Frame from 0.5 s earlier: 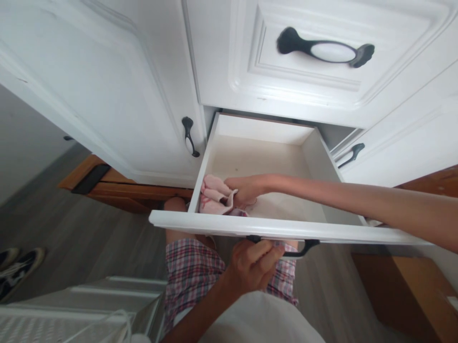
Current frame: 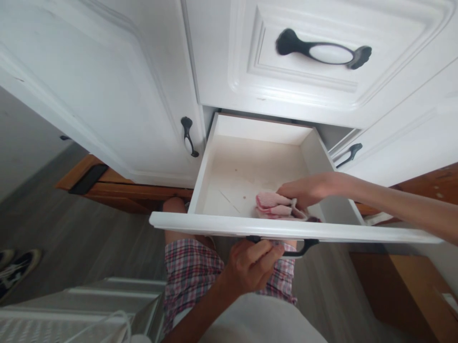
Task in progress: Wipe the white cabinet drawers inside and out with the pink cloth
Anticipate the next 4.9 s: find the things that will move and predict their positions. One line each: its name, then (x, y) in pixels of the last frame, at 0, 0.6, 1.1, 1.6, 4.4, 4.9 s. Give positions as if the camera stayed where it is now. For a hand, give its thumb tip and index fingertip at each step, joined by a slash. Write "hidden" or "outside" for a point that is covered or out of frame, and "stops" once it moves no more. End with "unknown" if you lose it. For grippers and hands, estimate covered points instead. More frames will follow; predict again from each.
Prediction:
pink cloth: (252, 199) (298, 200) (230, 144) (231, 138) (322, 224) (363, 187)
white drawer with black handle: (278, 227) (276, 227) (280, 225) (278, 226) (279, 153) (276, 146)
left hand: (268, 258)/(281, 250) (268, 260)/(282, 250) (267, 260)/(280, 247) (269, 259)/(281, 249) (270, 178)/(272, 161) (261, 179)/(266, 162)

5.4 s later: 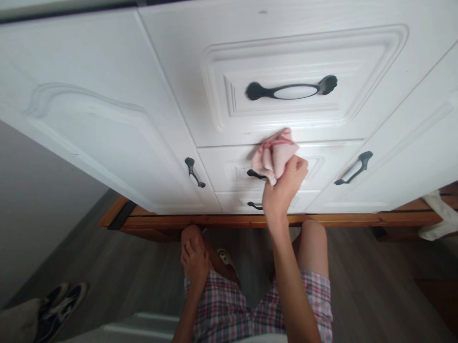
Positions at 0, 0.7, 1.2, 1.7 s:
pink cloth: (275, 155) (270, 189) (335, 204) (328, 273)
left hand: (204, 247)/(196, 235) (204, 242)/(189, 234) (214, 237)/(208, 228) (265, 223)/(266, 205)
right hand: (266, 170)/(271, 153) (271, 195)/(274, 182) (325, 208)/(335, 197) (330, 270)/(333, 267)

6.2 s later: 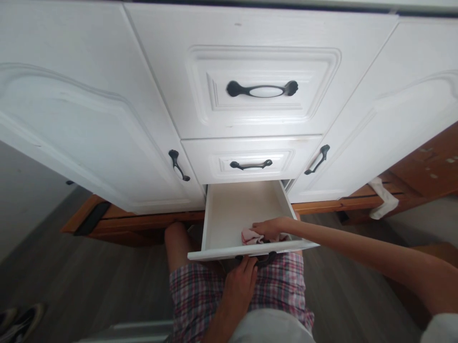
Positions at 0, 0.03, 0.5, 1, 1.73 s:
pink cloth: hidden hidden (241, 225) (247, 188) hidden

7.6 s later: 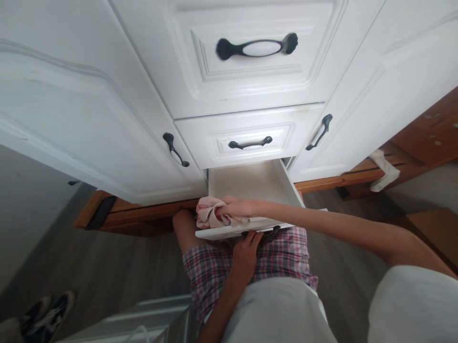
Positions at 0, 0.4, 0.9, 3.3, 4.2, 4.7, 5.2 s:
pink cloth: (213, 212) (252, 192) (331, 228) (263, 228) (264, 164) (201, 181) (241, 189)
white drawer with black handle: (258, 224) (257, 210) (249, 189) (248, 177) stops
left hand: (249, 245)/(261, 233) (248, 227)/(256, 216) (244, 203)/(255, 196) (262, 200)/(270, 197) (217, 232)/(218, 230) (205, 221)/(208, 219) (209, 226)/(213, 222)
right hand: (215, 216)/(217, 217) (264, 174)/(251, 178) (350, 227)/(339, 218) (267, 217)/(260, 211) (260, 171)/(275, 166) (207, 188)/(202, 185) (246, 189)/(244, 187)

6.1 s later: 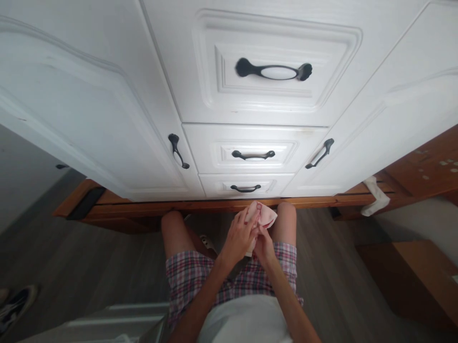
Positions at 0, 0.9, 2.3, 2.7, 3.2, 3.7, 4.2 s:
pink cloth: (260, 219) (282, 239) hidden (216, 143) (213, 153) (216, 196) (235, 201)
white drawer with black handle: (253, 151) (251, 151) (261, 188) (270, 209) (270, 223) (267, 223) (265, 223)
left hand: (257, 227)/(260, 211) (259, 164)/(261, 154) (273, 213)/(274, 207) (279, 237)/(279, 227) (279, 249)/(281, 237) stops
right hand: (259, 225)/(254, 219) (283, 233)/(282, 229) unknown

